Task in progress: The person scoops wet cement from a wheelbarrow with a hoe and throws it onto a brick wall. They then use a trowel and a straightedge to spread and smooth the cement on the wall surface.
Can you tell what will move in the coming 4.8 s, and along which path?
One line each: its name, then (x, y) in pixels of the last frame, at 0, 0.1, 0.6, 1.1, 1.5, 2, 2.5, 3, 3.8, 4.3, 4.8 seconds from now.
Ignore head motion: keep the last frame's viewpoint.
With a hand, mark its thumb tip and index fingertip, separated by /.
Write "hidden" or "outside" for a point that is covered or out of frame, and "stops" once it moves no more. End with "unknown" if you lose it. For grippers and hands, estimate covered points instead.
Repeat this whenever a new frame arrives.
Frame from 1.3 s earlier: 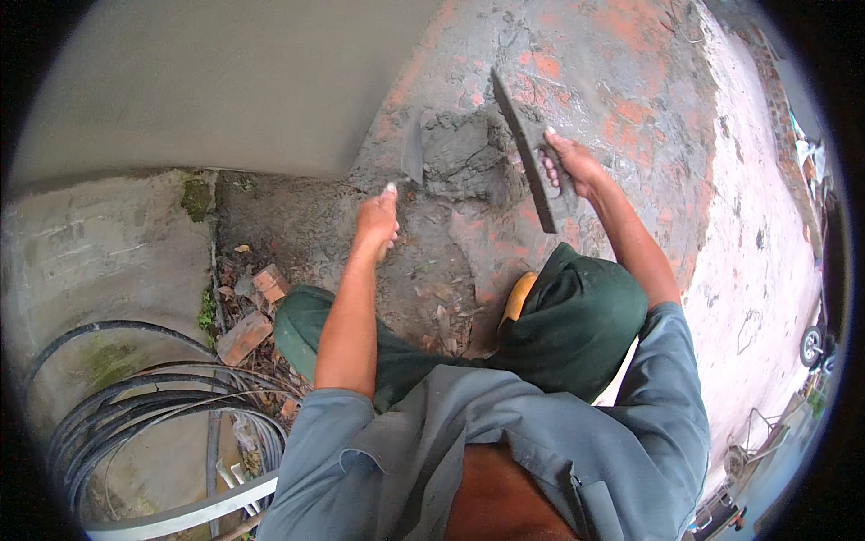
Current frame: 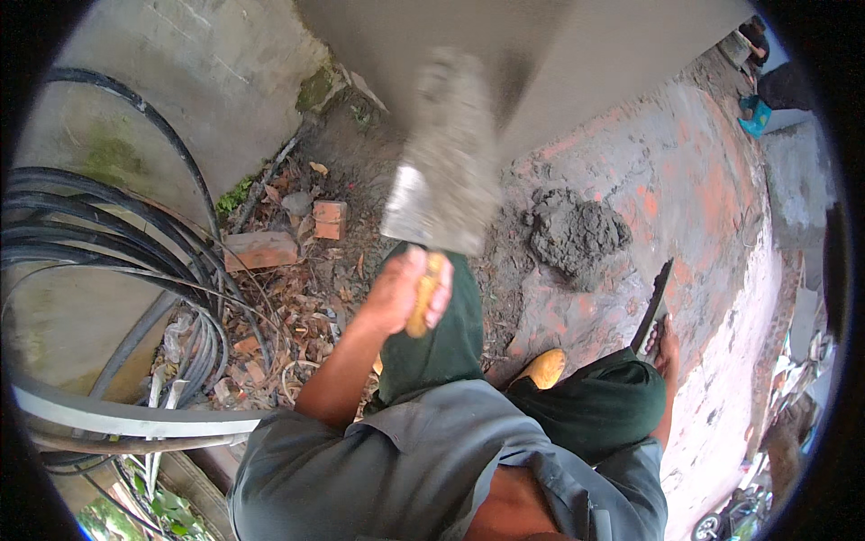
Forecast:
metal trowel with wooden handle: (434, 216) (381, 181) (352, 134) (363, 111) (359, 99) (357, 108) (375, 120) (320, 57) (545, 277) (583, 280) (589, 293)
long dark plastering float: (653, 308) (659, 313) (684, 370) (672, 411) hidden hidden hidden (677, 340) (591, 289) (593, 315) (623, 316)
left hand: (415, 242)/(441, 278) (368, 216)/(401, 243) (355, 155)/(371, 168) (371, 120)/(373, 126) (364, 100)/(364, 104) (374, 132)/(371, 136) (401, 136)/(398, 140) (346, 65)/(341, 69) (525, 305)/(514, 302) (562, 322)/(555, 316) (565, 365)/(556, 355)
right hand: (668, 315)/(656, 327) (674, 323)/(661, 335) (692, 386)/(674, 397) (676, 429)/(659, 439) unknown

